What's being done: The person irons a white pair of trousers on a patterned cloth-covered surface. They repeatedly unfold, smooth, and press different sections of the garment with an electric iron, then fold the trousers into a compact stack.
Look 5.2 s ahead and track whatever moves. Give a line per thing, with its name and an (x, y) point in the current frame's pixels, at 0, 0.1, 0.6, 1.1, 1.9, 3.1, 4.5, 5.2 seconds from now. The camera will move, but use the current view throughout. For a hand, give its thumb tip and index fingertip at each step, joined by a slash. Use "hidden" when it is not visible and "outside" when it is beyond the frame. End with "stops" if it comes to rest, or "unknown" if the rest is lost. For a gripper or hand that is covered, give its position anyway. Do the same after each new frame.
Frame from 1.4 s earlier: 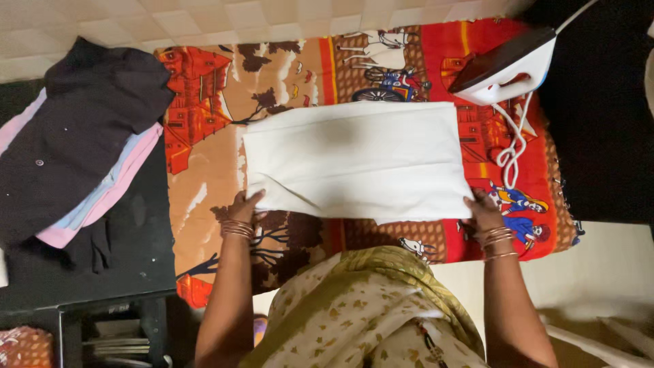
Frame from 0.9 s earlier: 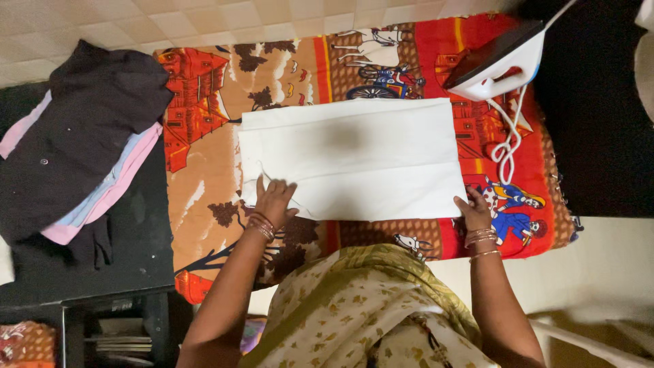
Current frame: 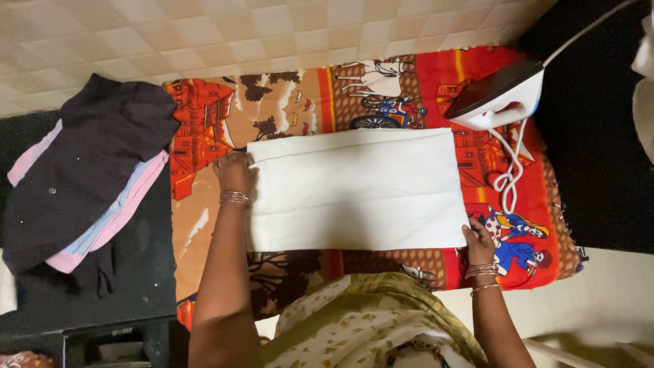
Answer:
white folded trousers: (356, 191) (357, 192) (350, 190) (343, 187) (344, 183) (339, 186) stops
white and blue electric iron: (499, 98) (499, 98) (499, 98) (499, 98) (499, 98) (484, 96) (413, 187) (394, 214)
left hand: (256, 170)/(250, 162) (257, 170)/(249, 163) (247, 150)/(236, 157) (251, 153)/(244, 147) (245, 144)/(233, 139) (289, 206)/(271, 184) (294, 205)/(276, 184) (296, 206)/(278, 184)
right hand: (465, 224)/(468, 217) (465, 224)/(468, 217) (460, 224)/(465, 216) (430, 150)/(431, 136) (431, 127)/(435, 114) (483, 113)/(499, 101) (436, 194)/(430, 161) (427, 225)/(410, 198)

